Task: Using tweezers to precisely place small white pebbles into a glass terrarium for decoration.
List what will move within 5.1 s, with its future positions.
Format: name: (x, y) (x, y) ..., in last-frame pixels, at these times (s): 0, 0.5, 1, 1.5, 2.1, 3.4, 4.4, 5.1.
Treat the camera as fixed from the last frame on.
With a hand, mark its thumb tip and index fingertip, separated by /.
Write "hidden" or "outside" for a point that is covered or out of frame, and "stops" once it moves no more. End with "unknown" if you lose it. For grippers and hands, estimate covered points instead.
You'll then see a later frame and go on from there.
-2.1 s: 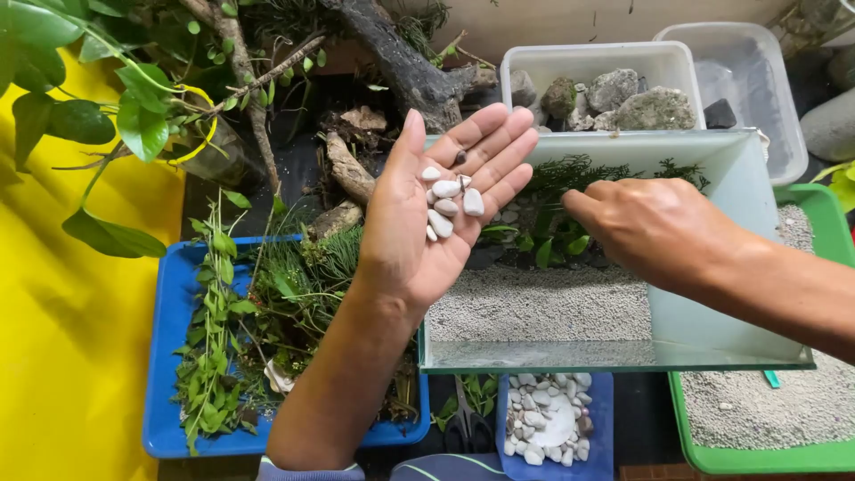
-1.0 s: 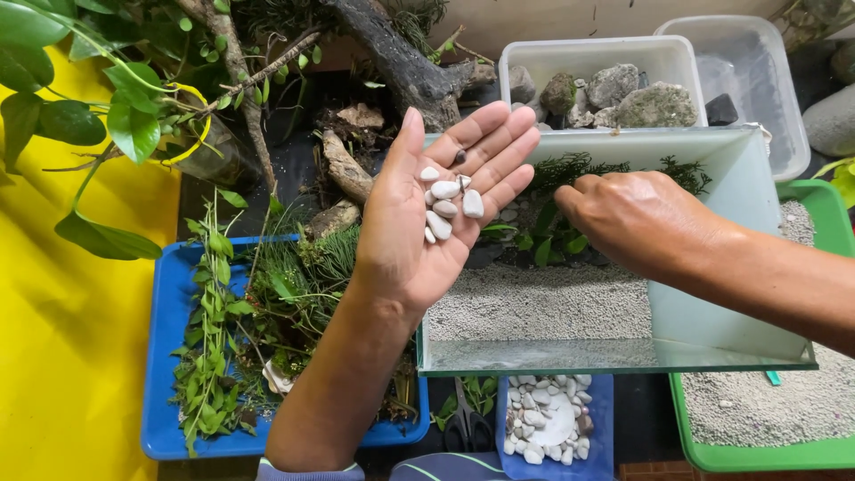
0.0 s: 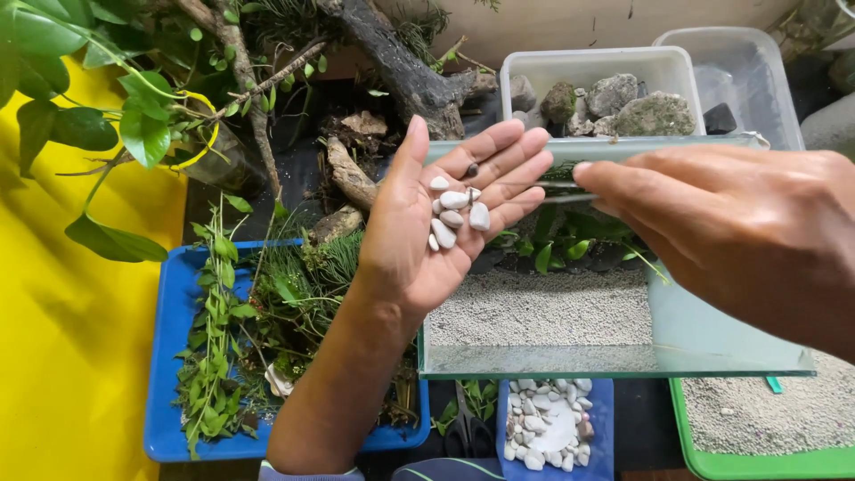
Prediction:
metal tweezers: (564, 192) (540, 167) (537, 172) (539, 174) (540, 173) hidden hidden hidden
right hand: (602, 207)/(583, 178) (600, 176)/(570, 155) (595, 176)/(560, 164) (582, 186)/(560, 164) (580, 187)/(568, 168) (598, 220)/(588, 224) (591, 227)/(586, 230) (601, 223)/(591, 225)

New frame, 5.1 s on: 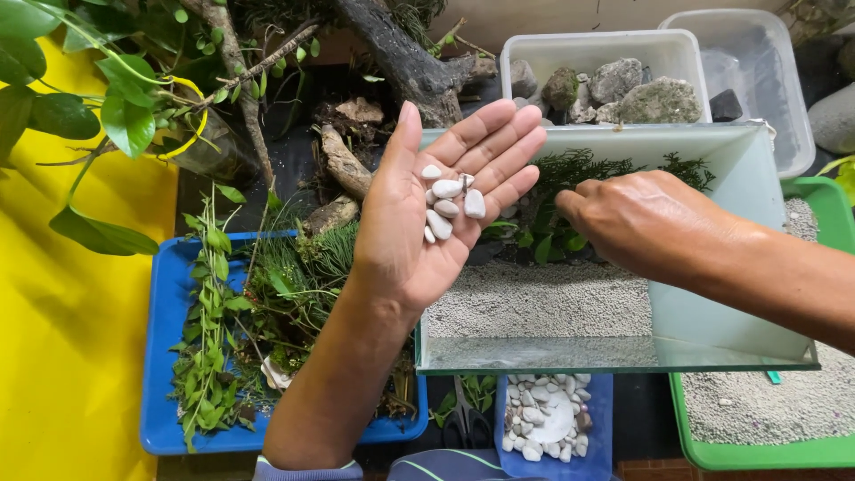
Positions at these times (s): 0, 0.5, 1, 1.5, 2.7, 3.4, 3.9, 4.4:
metal tweezers: hidden hidden (623, 193) (539, 182) (547, 175) (631, 193) (588, 202) hidden
oblong white pebble: (448, 188) (446, 188) (451, 188) (455, 191) (473, 179) (574, 192) hidden hidden
left hand: (406, 108)/(513, 106) (405, 107)/(512, 106) (405, 106)/(519, 111) (410, 107)/(529, 115) (409, 107)/(525, 112) (399, 107)/(509, 107) stops
right hand: (604, 213)/(594, 216) (600, 215)/(590, 219) (686, 217)/(665, 177) (583, 201)/(559, 165) (580, 188)/(576, 164) (672, 202)/(665, 183) (639, 210)/(650, 227) (632, 208)/(628, 218)

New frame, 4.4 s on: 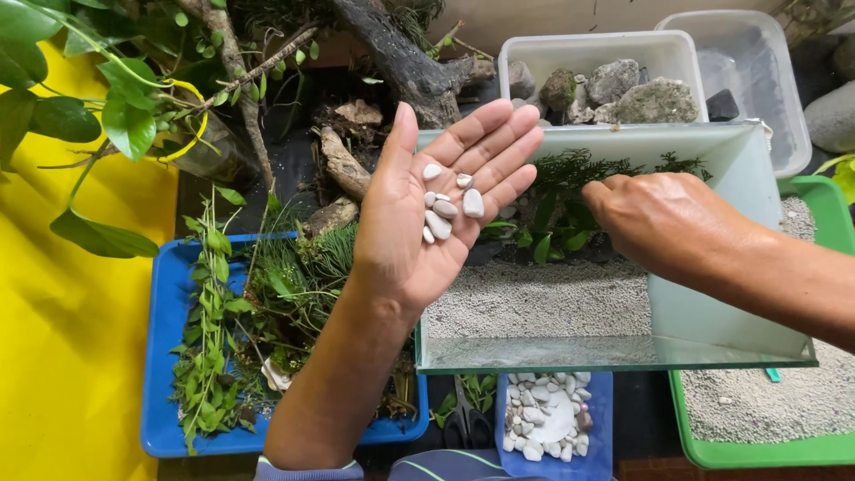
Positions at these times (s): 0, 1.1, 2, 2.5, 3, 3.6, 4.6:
metal tweezers: hidden hidden (578, 185) (541, 186) (542, 182) (586, 196) hidden
small white pebble with dark marking: (464, 180) (462, 180) (471, 185) (474, 188) (478, 182) (545, 196) hidden
right hand: (629, 208)/(625, 217) (620, 211)/(621, 220) (632, 200)/(619, 172) (584, 206)/(574, 170) (590, 204)/(579, 178) (635, 215)/(652, 219) (603, 216)/(598, 225)

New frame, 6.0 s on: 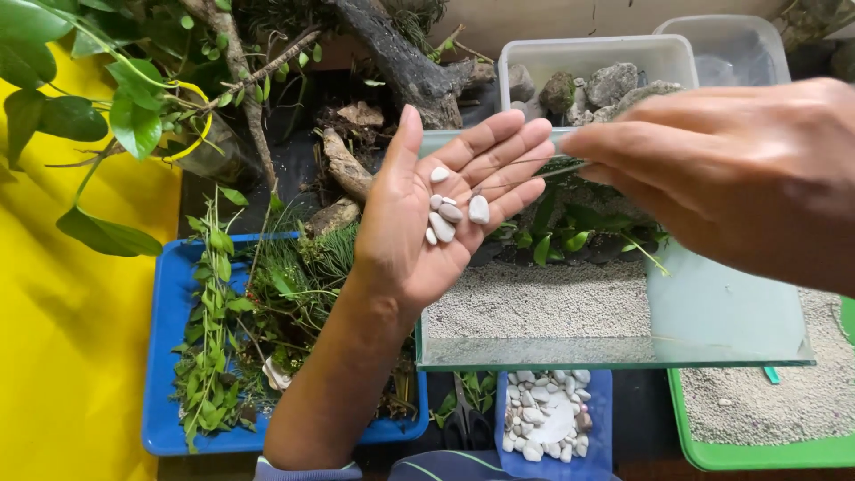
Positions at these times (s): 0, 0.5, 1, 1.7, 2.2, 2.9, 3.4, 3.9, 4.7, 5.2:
metal tweezers: (550, 166) (508, 157) (517, 160) (559, 206) hidden hidden (594, 188) (508, 189) (482, 202) (486, 195)
triangular white pebble: (438, 174) (442, 174) (453, 174) (532, 212) hidden hidden hidden hidden hidden hidden
left hand: (406, 110)/(523, 119) (414, 109)/(521, 124) (408, 109)/(520, 118) (391, 109)/(499, 109) (394, 110)/(502, 109) (395, 110)/(503, 108) (389, 108)/(501, 108) (395, 109)/(509, 110) (388, 110)/(501, 108) (386, 110)/(497, 107)
right hand: (587, 173)/(561, 142) (559, 159)/(529, 129) (564, 168)/(539, 137) (625, 211)/(614, 217) (599, 213)/(594, 219) (596, 212)/(590, 221) (639, 196)/(627, 168) (559, 204)/(549, 180) (530, 215)/(527, 199) (530, 213)/(519, 182)

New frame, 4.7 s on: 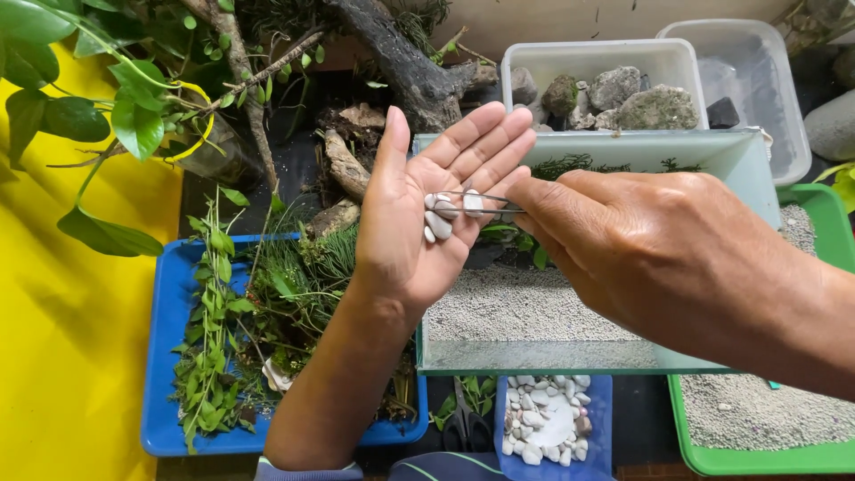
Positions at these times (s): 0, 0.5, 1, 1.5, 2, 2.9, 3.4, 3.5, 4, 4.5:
metal tweezers: (486, 203) (490, 196) (607, 190) hidden hidden hidden hidden (571, 204) (540, 208) (509, 200)
small round white pebble: (430, 202) (431, 192) (545, 185) hidden hidden hidden hidden hidden hidden hidden
left hand: (393, 111)/(505, 109) (390, 110)/(502, 108) (386, 112)/(496, 106) (389, 110)/(498, 106) (390, 110)/(500, 106) (392, 109)/(501, 106) (391, 109)/(502, 106) (393, 110)/(503, 108) (396, 107)/(520, 111) (402, 107)/(525, 115)
right hand: (534, 217)/(532, 201) (534, 215)/(524, 183) (654, 209)/(648, 184) (610, 221)/(611, 235) (600, 228)/(597, 236) (601, 218)/(594, 223) (616, 217)/(615, 230) (629, 223)/(634, 232) (589, 222)/(577, 189) (580, 205)/(549, 196)

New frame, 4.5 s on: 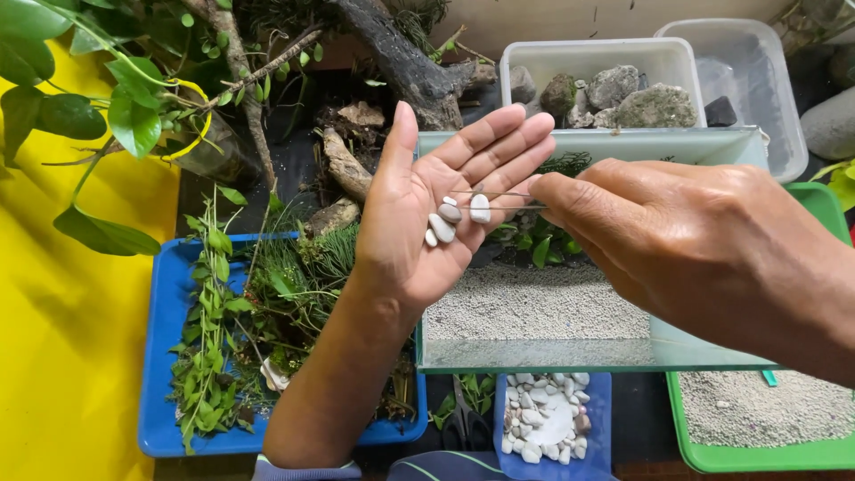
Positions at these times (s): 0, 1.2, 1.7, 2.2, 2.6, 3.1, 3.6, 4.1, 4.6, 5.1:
metal tweezers: (508, 200) (606, 194) hidden hidden hidden (586, 204) (491, 252) (472, 243) (488, 241) (592, 215)
handful of white pebbles: (449, 219) (440, 213) (439, 215) (440, 214) (440, 215) (441, 215) (435, 214) stops
thin white pebble: (449, 200) (549, 189) hidden hidden hidden hidden hidden hidden hidden hidden
small narrow white pebble: (430, 238) (425, 232) (425, 234) (425, 234) (426, 233) (426, 233) (421, 233) (419, 229) (431, 232) (549, 210)
left hand: (401, 107)/(524, 115) (384, 107)/(497, 103) (388, 108)/(497, 104) (388, 109)/(498, 104) (388, 108)/(497, 106) (391, 107)/(502, 107) (368, 112)/(489, 103) (360, 112)/(479, 99) stops
right hand: (579, 205)/(548, 197) (666, 207)/(651, 185) (605, 206)/(603, 214) (603, 216)/(590, 214) (594, 216)/(589, 218) (631, 218)/(622, 196) (556, 274)/(533, 241) (549, 254)/(513, 235) (562, 261)/(533, 235) (645, 230)/(638, 222)

